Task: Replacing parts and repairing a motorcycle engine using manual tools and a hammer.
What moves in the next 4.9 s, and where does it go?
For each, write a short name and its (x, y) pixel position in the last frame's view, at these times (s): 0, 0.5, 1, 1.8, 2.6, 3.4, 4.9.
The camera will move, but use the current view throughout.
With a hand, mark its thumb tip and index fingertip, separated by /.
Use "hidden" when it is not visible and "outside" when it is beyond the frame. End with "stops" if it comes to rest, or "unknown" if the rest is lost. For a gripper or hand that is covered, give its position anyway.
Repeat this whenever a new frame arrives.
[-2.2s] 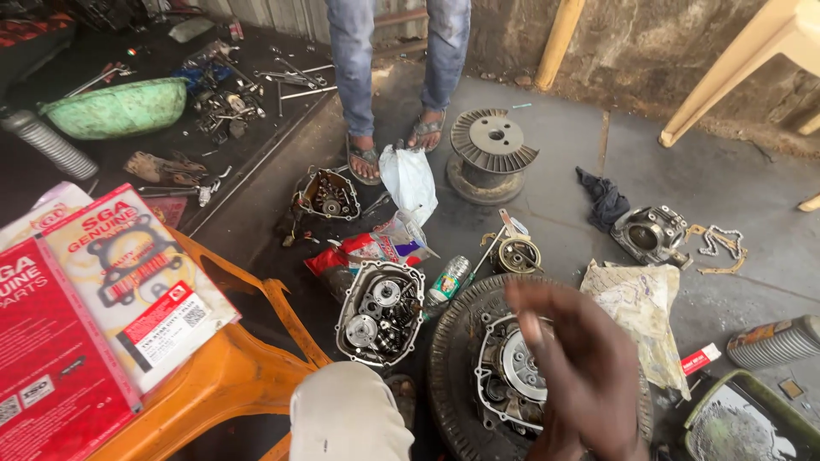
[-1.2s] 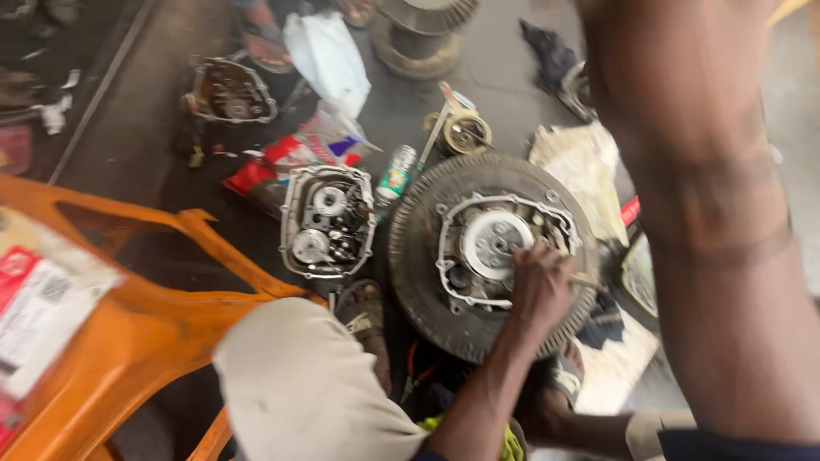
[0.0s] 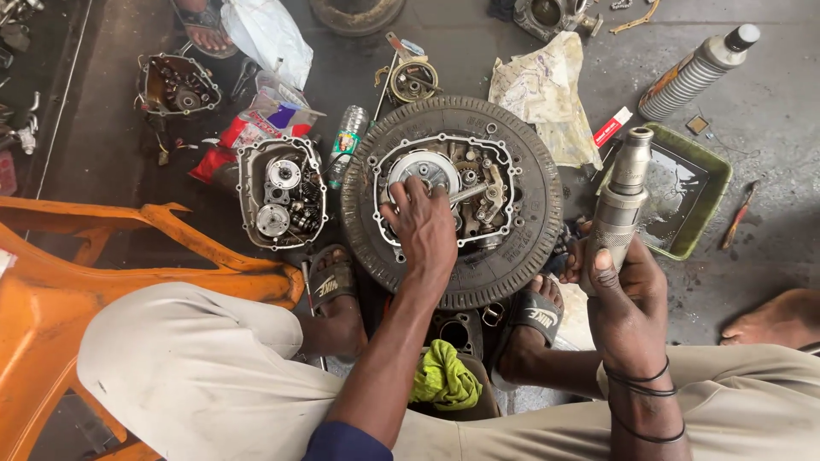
flat steel chisel: (459, 196) (437, 197) (382, 183) stops
heavy stepped steel shaft: (618, 207) (598, 206) (426, 248) (358, 277) (385, 313) (372, 315) (441, 309)
lime green rag: (443, 378) (443, 378) (443, 378) (449, 333) (429, 335) (410, 363) (436, 359)
left hand: (441, 206)/(437, 197) (419, 198)/(426, 189) (400, 220)/(413, 207) (334, 221)/(355, 219) (387, 281)/(395, 292) (354, 267)/(351, 289) (393, 315)/(414, 302)
right hand: (600, 253)/(585, 228) (581, 249)/(565, 226) (432, 282)/(438, 256) (474, 372)/(464, 343) (427, 296)/(418, 305) (388, 349)/(395, 313) (448, 316)/(435, 299)

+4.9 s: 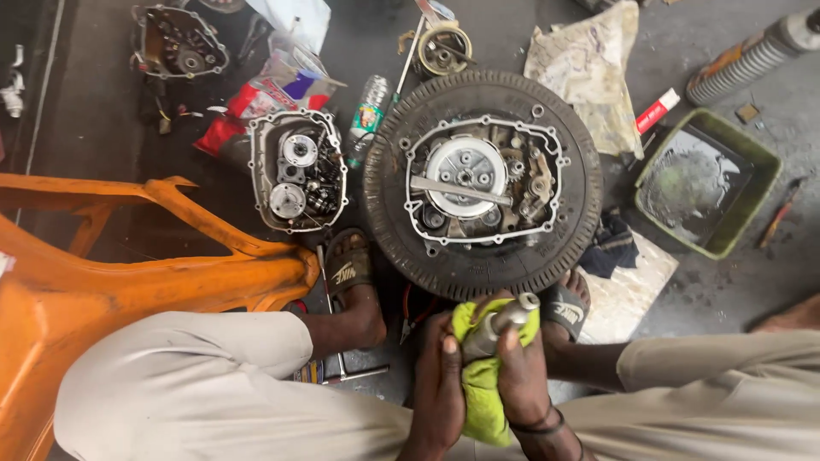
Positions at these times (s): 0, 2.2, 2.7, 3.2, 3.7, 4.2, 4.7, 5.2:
flat steel chisel: (460, 191) (460, 191) (482, 200) (461, 207) (506, 196) (503, 194) (501, 204) (504, 207)
heavy stepped steel shaft: (497, 327) hidden (512, 286) (525, 298) (540, 295) (553, 287) (564, 255) (577, 260)
lime green rag: (487, 378) hidden (387, 309) stops
left hand: (446, 334)/(462, 315) (440, 294)/(416, 254) (468, 211)/(466, 185) (460, 215)/(472, 201) (534, 211)/(558, 192) (555, 202)/(546, 198) (550, 208)/(542, 202) (551, 214)/(539, 207)

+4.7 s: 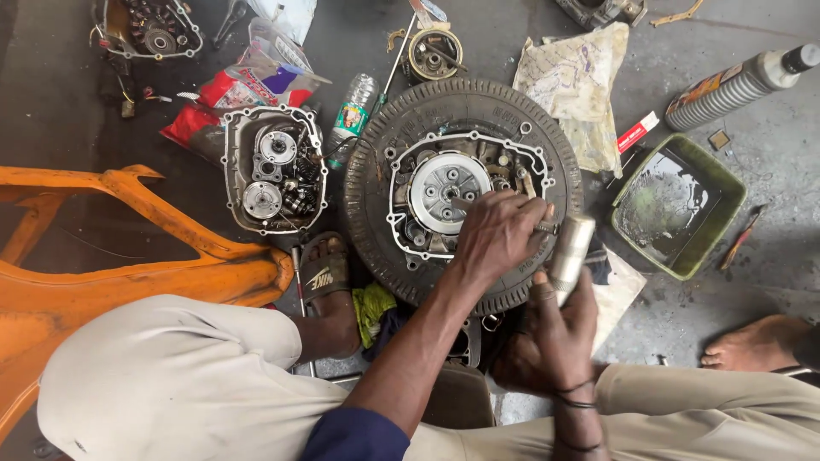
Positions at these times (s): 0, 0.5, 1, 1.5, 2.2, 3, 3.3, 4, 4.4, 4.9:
flat steel chisel: (502, 216) (505, 220) (500, 220) (500, 218) (513, 206) (524, 205) (510, 210) (500, 231) (513, 248) (496, 227)
heavy stepped steel shaft: (564, 271) (578, 278) (581, 279) (571, 277) (648, 247) (626, 240) (624, 244) (604, 290) (597, 292) (535, 280)
left hand: (548, 222)/(540, 216) (548, 228)/(537, 221) (551, 229)/(534, 224) (549, 221)/(536, 219) (554, 205)/(552, 194) (555, 210)/(544, 195) (547, 212)/(539, 202) (542, 230)/(533, 233) (550, 240)/(529, 245) (544, 244)/(520, 241)
right hand: (548, 280)/(555, 273) (541, 282)/(546, 276) (540, 280)/(545, 272) (544, 285)/(550, 275) (626, 261)/(621, 248) (571, 250)/(575, 242) (579, 256)/(581, 252) (558, 284)/(562, 280) (549, 290)/(565, 278) (512, 288)/(519, 290)

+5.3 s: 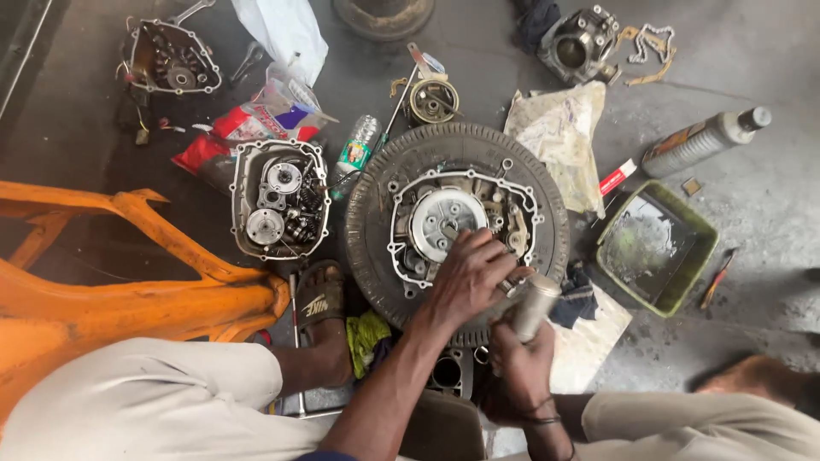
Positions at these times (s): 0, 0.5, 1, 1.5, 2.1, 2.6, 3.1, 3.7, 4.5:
flat steel chisel: (484, 262) (516, 236) (501, 241) (495, 254) (481, 254) (510, 241) (498, 236) (494, 244) (498, 247)
heavy stepped steel shaft: (525, 320) (549, 303) (563, 294) (601, 311) (515, 320) (584, 306) (584, 301) (527, 308) (568, 303)
left hand: (523, 274)/(502, 269) (530, 238)/(533, 227) (534, 238)/(529, 240) (525, 269)/(524, 261) (518, 253)/(517, 255) (534, 237)/(534, 238) (524, 237)/(527, 231) (533, 247)/(528, 242) (539, 242)/(524, 242)
right hand: (497, 320)/(505, 320) (550, 301)/(542, 289) (561, 298)/(553, 293) (573, 318)/(560, 300) (517, 322)/(519, 306) (583, 305)/(572, 293) (556, 300)/(551, 291) (528, 311)/(528, 298) (566, 300)/(556, 299)

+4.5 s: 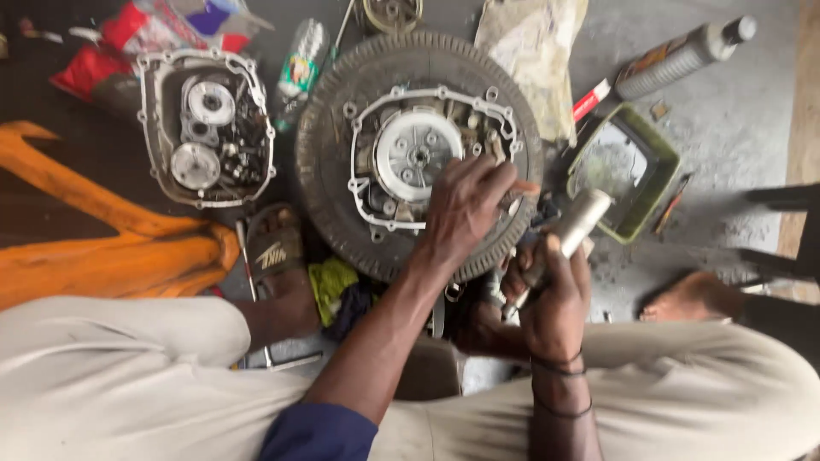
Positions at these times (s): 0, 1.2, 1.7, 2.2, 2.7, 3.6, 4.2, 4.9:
flat steel chisel: (484, 187) (483, 196) (478, 201) (486, 206) (481, 205) (488, 178) (479, 197) (479, 203)
heavy stepped steel shaft: (560, 247) (538, 256) (590, 265) (580, 254) (574, 253) (535, 249) (547, 267) (539, 263)
left hand: (529, 181)/(513, 181) (521, 191)/(519, 186) (517, 195)/(521, 190) (533, 199)/(523, 195) (544, 204)/(529, 195) (520, 181)/(521, 179) (516, 187)/(513, 189) (516, 195)/(513, 191)
right hand: (558, 244)/(548, 242) (535, 255)/(533, 247) (553, 261)/(552, 250) (566, 251)/(561, 241) (571, 250)/(561, 235) (527, 268)/(543, 253) (529, 268)/(534, 260) (520, 268)/(518, 262)

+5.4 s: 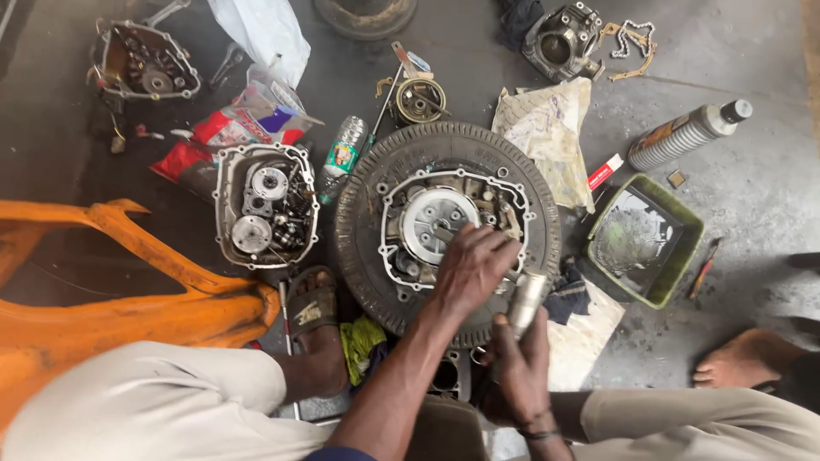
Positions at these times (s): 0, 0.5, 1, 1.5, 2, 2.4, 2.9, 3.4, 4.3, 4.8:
flat steel chisel: (477, 259) (485, 253) (491, 249) (484, 258) (481, 258) (478, 259) (475, 257) (486, 251) (495, 247) (492, 242)
heavy stepped steel shaft: (520, 314) (554, 299) (573, 310) (533, 293) (548, 308) (523, 322) (551, 324) (556, 314) (556, 285) (539, 299)
left hand: (510, 248)/(511, 247) (512, 240)/(509, 241) (522, 242)/(519, 237) (512, 244)/(515, 238) (516, 246)/(512, 245) (514, 247)/(508, 245) (513, 250)/(508, 249) (527, 246)/(516, 245) (525, 239)/(520, 234) (516, 244)/(519, 235)
right hand: (514, 317)/(520, 314) (532, 298)/(540, 287) (561, 302)/(559, 305) (529, 301)/(539, 287) (531, 311)/(540, 294) (514, 315)/(519, 302) (529, 325)/(531, 312) (536, 309)/(538, 302) (543, 296)/(551, 286) (524, 309)/(540, 293)

